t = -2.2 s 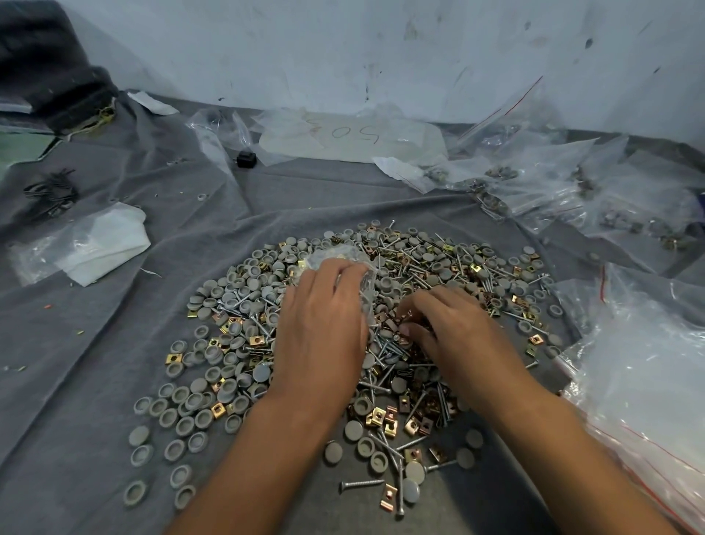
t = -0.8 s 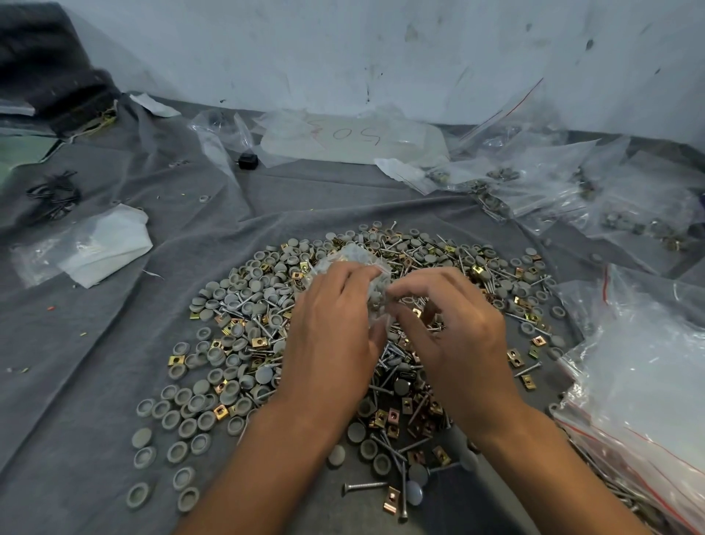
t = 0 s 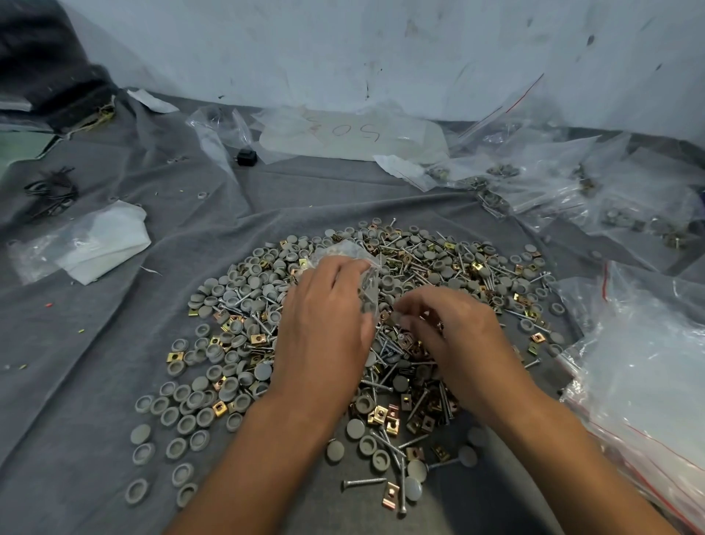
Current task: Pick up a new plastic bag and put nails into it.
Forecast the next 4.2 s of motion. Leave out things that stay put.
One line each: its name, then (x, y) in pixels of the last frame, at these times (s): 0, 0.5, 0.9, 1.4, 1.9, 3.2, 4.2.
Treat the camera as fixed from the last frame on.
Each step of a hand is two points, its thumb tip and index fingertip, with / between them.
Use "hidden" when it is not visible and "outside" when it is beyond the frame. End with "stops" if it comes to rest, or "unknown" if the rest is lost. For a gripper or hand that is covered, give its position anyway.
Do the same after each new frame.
small clear zip bag: (352, 268) (356, 271) (336, 254) (346, 267) (348, 264) (367, 282) (345, 264)
left hand: (373, 315)/(363, 262) (386, 317)/(375, 263) (342, 309)/(349, 256) (353, 303)/(347, 256) (360, 308)/(369, 255) (381, 325)/(384, 266) (372, 323)/(371, 257)
right hand: (401, 317)/(397, 311) (390, 317)/(391, 298) (403, 344)/(403, 330) (402, 336)/(400, 317) (379, 351)/(391, 353) (408, 311)/(409, 294) (396, 305)/(399, 296)

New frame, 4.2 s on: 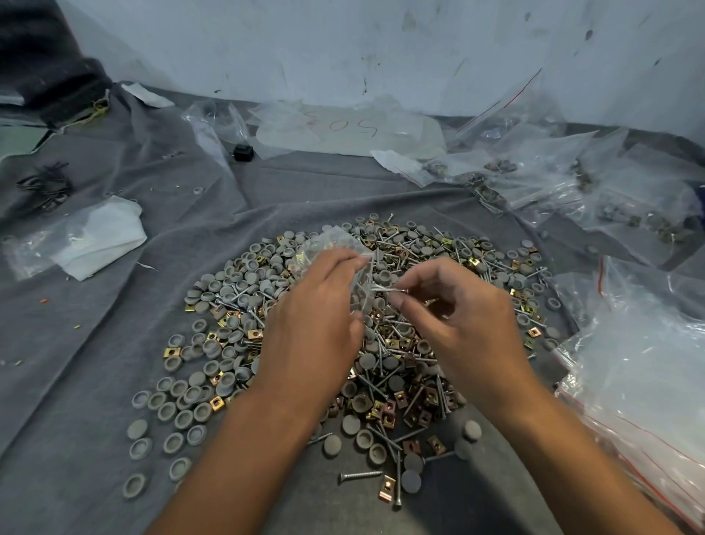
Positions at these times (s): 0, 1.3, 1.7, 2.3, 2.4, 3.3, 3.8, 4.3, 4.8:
small clear zip bag: (342, 259) (344, 257) (348, 262) (353, 268) (353, 269) (372, 285) (286, 209) (327, 270) (340, 266)
left hand: (369, 318)/(368, 252) (351, 275)/(335, 227) (344, 285)/(343, 238) (359, 291)/(352, 241) (358, 291)/(353, 241) (385, 316)/(383, 257) (270, 222)/(254, 165) (314, 279)/(335, 236) (346, 280)/(351, 227)
right hand: (392, 299)/(395, 290) (399, 332)/(405, 330) (404, 315)/(402, 309) (392, 334)/(396, 316) (395, 330)/(397, 318) (393, 307)/(390, 297) (427, 295)/(424, 283) (387, 367)/(370, 334) (404, 339)/(392, 335)

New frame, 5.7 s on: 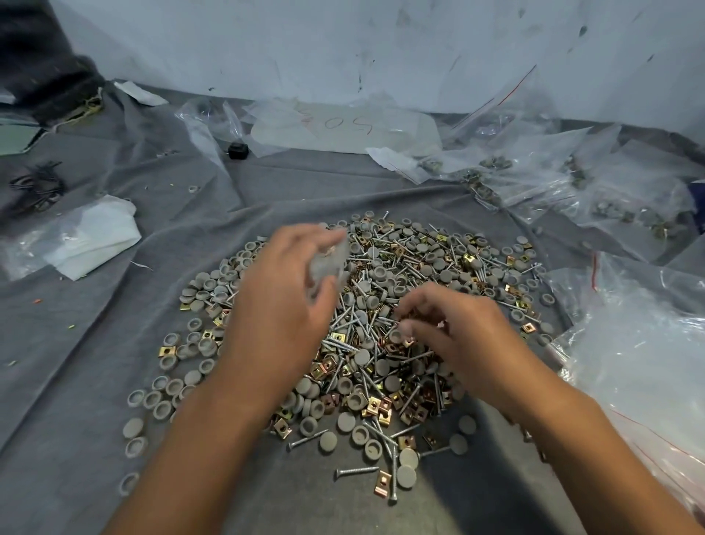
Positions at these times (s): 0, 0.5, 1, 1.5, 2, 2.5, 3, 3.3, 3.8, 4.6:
small clear zip bag: (328, 263) (365, 297) (365, 297) (367, 295) (364, 292) (366, 296) (366, 296) (366, 295) stops
left hand: (341, 274)/(347, 223) (380, 317)/(386, 260) (384, 316)/(388, 261) (379, 312)/(385, 253) (375, 311)/(380, 250) (376, 314)/(383, 255) (372, 314)/(380, 256) (373, 312)/(380, 252) stops
right hand: (397, 326)/(394, 319) (382, 309)/(378, 281) (380, 307)/(380, 291) (388, 352)/(376, 326) (384, 346)/(373, 334) (397, 294)/(394, 291) (390, 298)/(384, 284) (389, 337)/(381, 320) (375, 329)/(372, 310) (378, 333)/(382, 332)

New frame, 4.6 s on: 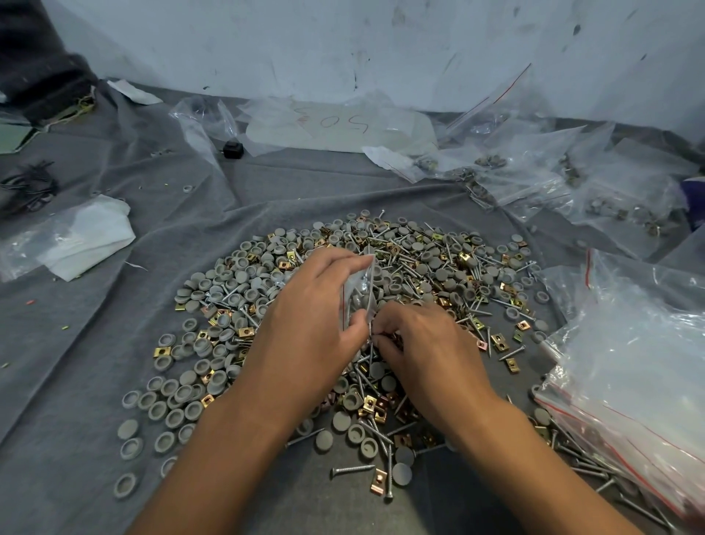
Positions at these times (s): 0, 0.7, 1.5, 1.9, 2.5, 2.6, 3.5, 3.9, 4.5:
small clear zip bag: (357, 292) (358, 292) (358, 292) (357, 297) (366, 311) (373, 319) (376, 323) (374, 326) (380, 330)
left hand: (367, 312)/(373, 250) (370, 311)/(372, 249) (368, 312)/(371, 252) (374, 315)/(377, 254) (400, 332)/(389, 256) (396, 341)/(395, 259) (358, 276)/(335, 233) (371, 285)/(341, 239) (373, 285)/(343, 242)
right hand: (374, 332)/(378, 330) (393, 343)/(392, 333) (382, 341)/(378, 329) (376, 298)/(372, 272) (435, 298)/(384, 272) (427, 291)/(389, 280) (429, 268)/(419, 275) (415, 278)/(407, 281) (406, 284)/(403, 293)

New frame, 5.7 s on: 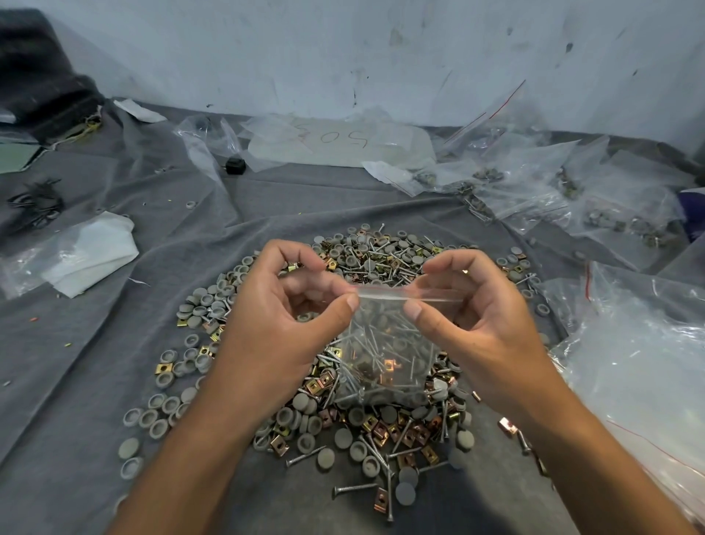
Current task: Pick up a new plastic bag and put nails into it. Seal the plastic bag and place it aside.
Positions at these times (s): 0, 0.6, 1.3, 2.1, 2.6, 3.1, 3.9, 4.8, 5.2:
small clear zip bag: (383, 346) (382, 354) (381, 348) (519, 191) stops
small clear zip bag: hidden hidden hidden hidden hidden hidden (400, 291) (321, 264) (361, 298)
left hand: (360, 299)/(326, 269) (379, 312)/(344, 271) (363, 302)/(322, 283) (329, 269)/(312, 244) (338, 284)/(326, 251) (342, 280)/(328, 251) (393, 316)/(387, 304) (284, 278)/(299, 260) (366, 345)/(373, 303)
right hand: (408, 303)/(423, 271) (391, 315)/(411, 264) (429, 318)/(450, 282) (536, 180)/(541, 174) (679, 381)/(672, 368) (659, 382)/(653, 363) (411, 296)/(425, 298) (378, 394)/(369, 373) (390, 348)/(386, 341)

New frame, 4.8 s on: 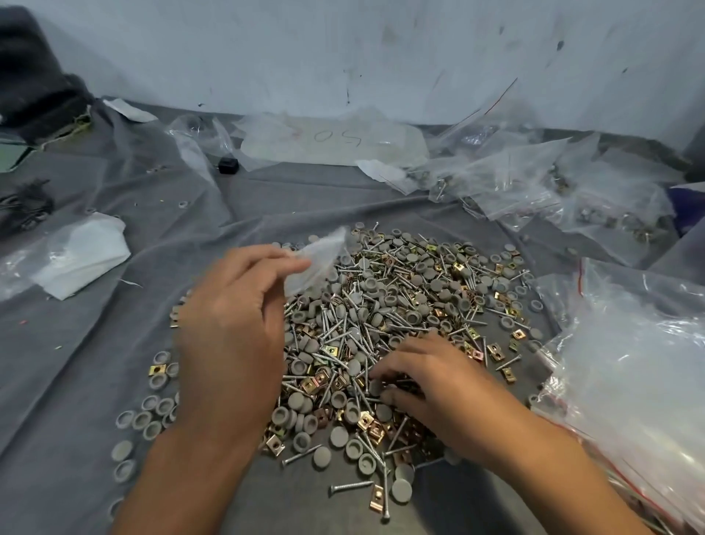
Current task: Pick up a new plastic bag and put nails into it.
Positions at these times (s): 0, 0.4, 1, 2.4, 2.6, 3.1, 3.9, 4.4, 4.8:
small clear zip bag: (314, 263) (355, 297) (367, 308) (331, 305) (332, 305) (332, 302) (337, 307) stops
left hand: (277, 277)/(292, 259) (361, 344)/(367, 302) (394, 364)/(389, 301) (353, 347)/(350, 291) (352, 345)/(350, 291) (362, 356)/(360, 298) stops
right hand: (374, 392)/(364, 371) (384, 346)/(381, 339) (382, 327)/(389, 306) (362, 404)/(350, 388) (379, 405)/(366, 380) (368, 331)/(368, 303) (334, 443)/(324, 421) (342, 447)/(334, 436) (373, 330)/(378, 315)

